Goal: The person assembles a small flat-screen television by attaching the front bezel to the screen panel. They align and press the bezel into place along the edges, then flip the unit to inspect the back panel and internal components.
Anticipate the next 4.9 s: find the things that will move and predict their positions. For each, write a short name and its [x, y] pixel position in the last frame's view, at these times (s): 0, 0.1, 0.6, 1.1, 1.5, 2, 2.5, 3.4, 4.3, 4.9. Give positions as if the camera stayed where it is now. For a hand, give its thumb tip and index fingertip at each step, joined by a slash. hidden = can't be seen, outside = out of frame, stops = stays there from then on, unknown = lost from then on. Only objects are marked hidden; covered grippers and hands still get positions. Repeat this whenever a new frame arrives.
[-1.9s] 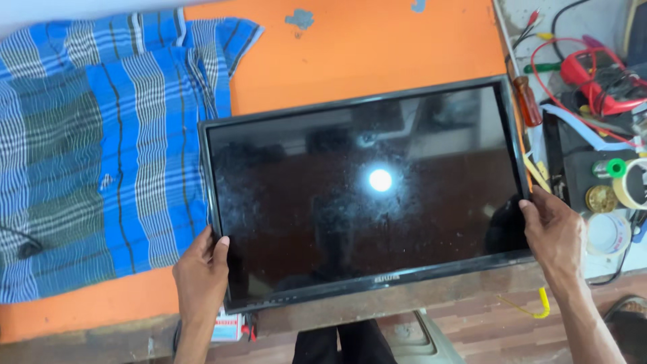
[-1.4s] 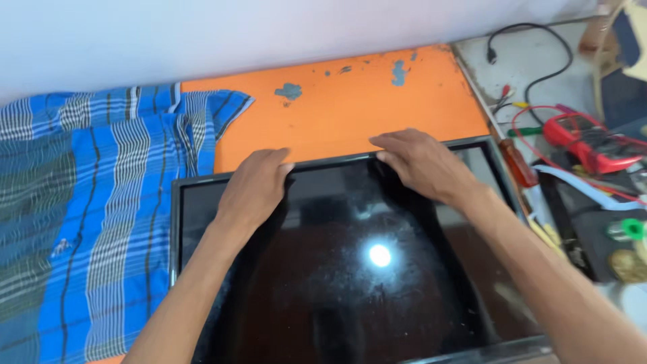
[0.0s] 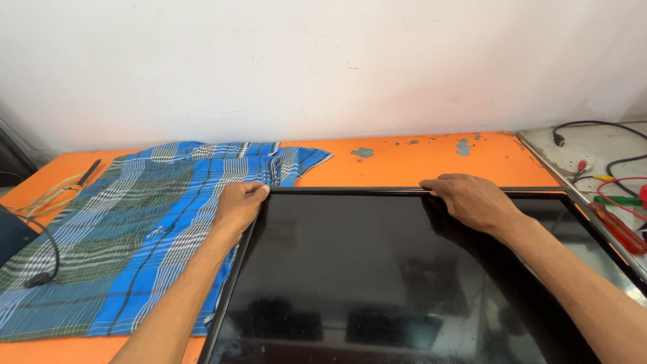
black flat-screen television with bezel: [430, 278] [432, 274] [431, 267] [421, 272] [408, 273] [407, 259] [409, 257] [448, 260] [445, 256] [473, 254]
left hand: [267, 187]/[269, 189] [269, 184]/[272, 187] [269, 178]/[267, 183] [390, 170]/[360, 176] [392, 175]/[366, 178] [466, 172]/[450, 179] [468, 172]/[444, 178] [483, 167]/[457, 177] [554, 161]/[530, 175] outside
right hand: [450, 193]/[429, 182] [450, 189]/[432, 179] [431, 176]/[447, 184] [443, 174]/[465, 182] [471, 178]/[470, 178] [576, 176]/[577, 172] [602, 173]/[598, 181] outside outside outside

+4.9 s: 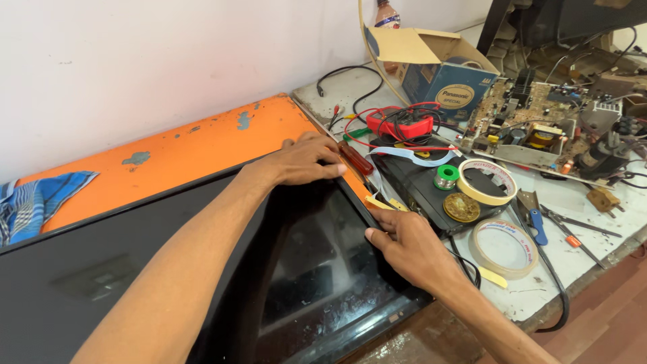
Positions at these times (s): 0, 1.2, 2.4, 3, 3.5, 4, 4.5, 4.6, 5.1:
black flat-screen television with bezel: [197, 278] [197, 279] [186, 285] [165, 298] [181, 294] [186, 288] stops
left hand: [343, 173]/[339, 169] [281, 150]/[258, 168] [277, 152]/[262, 147] [250, 160]/[239, 163] [239, 164]/[230, 159] [238, 161]/[233, 156] [215, 170]/[208, 172] [218, 168]/[213, 175] [221, 172]/[211, 168]
right hand: [370, 234]/[368, 213] [305, 153]/[317, 144] [305, 140]/[314, 148] [296, 142]/[304, 143] [259, 158]/[282, 163] [250, 161]/[279, 160] [236, 170]/[232, 165] [235, 170]/[231, 166] [227, 168]/[249, 172]

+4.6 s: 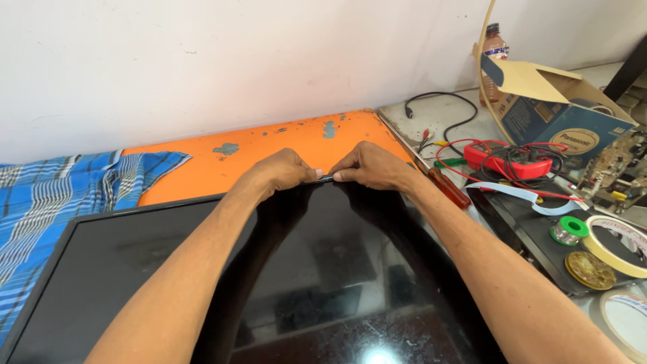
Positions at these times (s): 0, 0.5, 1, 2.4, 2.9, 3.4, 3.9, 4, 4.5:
black flat-screen television with bezel: [271, 283] [272, 284] [303, 265] [269, 336] [272, 326] [271, 324] [272, 320] [273, 323] [282, 308]
left hand: [322, 173]/[313, 179] [319, 177]/[306, 172] [172, 168]/[161, 162] outside outside [43, 351]/[67, 359] [48, 322]/[53, 346] [44, 324]/[51, 352] [74, 311]/[38, 287]
right hand: [337, 178]/[332, 174] [329, 175]/[348, 182] [322, 177]/[322, 175] [521, 304]/[521, 258] [519, 315]/[507, 312] [475, 267]/[469, 274] [445, 240]/[444, 244] [446, 241]/[445, 245] [445, 249]/[452, 243]

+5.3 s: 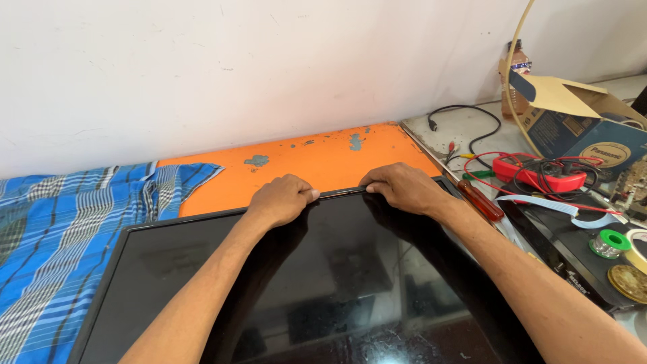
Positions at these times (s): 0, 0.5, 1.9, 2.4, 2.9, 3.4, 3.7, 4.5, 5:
black flat-screen television with bezel: [308, 288] [301, 291] [292, 289] [292, 290] [331, 290] [322, 295] [303, 308] [300, 313] [317, 310]
left hand: [317, 195]/[302, 210] [312, 196]/[285, 211] [314, 198]/[292, 208] [315, 199]/[309, 195] [133, 201]/[114, 198] [112, 252]/[116, 265] [96, 276]/[123, 289] [93, 307]/[93, 301] [103, 277]/[110, 305]
right hand: [371, 189]/[365, 185] [363, 191]/[366, 190] [357, 193]/[352, 191] [355, 195]/[352, 191] [443, 193]/[447, 172] [462, 209]/[461, 215] [473, 221]/[472, 226] [495, 264]/[501, 277] [485, 233]/[484, 243]

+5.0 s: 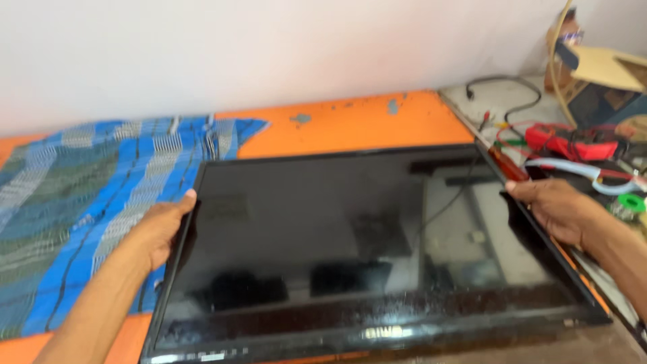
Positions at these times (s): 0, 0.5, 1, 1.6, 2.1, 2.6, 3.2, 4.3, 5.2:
black flat-screen television with bezel: [359, 235] [368, 229] [355, 244] [357, 240] [360, 240] [367, 240] [374, 257] [388, 267] [390, 275]
left hand: [194, 193]/[199, 214] [177, 275]/[185, 293] [178, 292]/[189, 308] [188, 296]/[197, 291] [206, 238]/[215, 252] [197, 245]/[204, 238] outside/[219, 313] outside/[309, 325] [259, 362]/[310, 324]
right hand: [512, 186]/[509, 195] [553, 238]/[541, 236] [573, 274]/[560, 261] [588, 286]/[567, 273] [528, 216]/[517, 218] [530, 222]/[520, 217] [589, 285]/[585, 261] [554, 348]/[529, 314] outside/[390, 357]

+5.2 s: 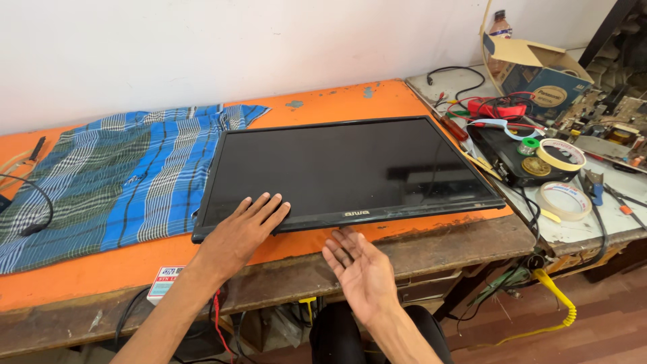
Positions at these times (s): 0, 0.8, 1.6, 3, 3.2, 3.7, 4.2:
left hand: [250, 233]/[285, 203] [252, 234]/[292, 203] [251, 238]/[291, 203] [224, 184]/[211, 172] [223, 178]/[227, 185] [221, 172]/[224, 182] [214, 143]/[215, 152]
right hand: [361, 234]/[342, 228] [381, 226]/[345, 216] [402, 232]/[346, 226] [466, 142]/[470, 132] [454, 133]/[457, 128] [449, 137]/[451, 141] [462, 111]/[461, 114]

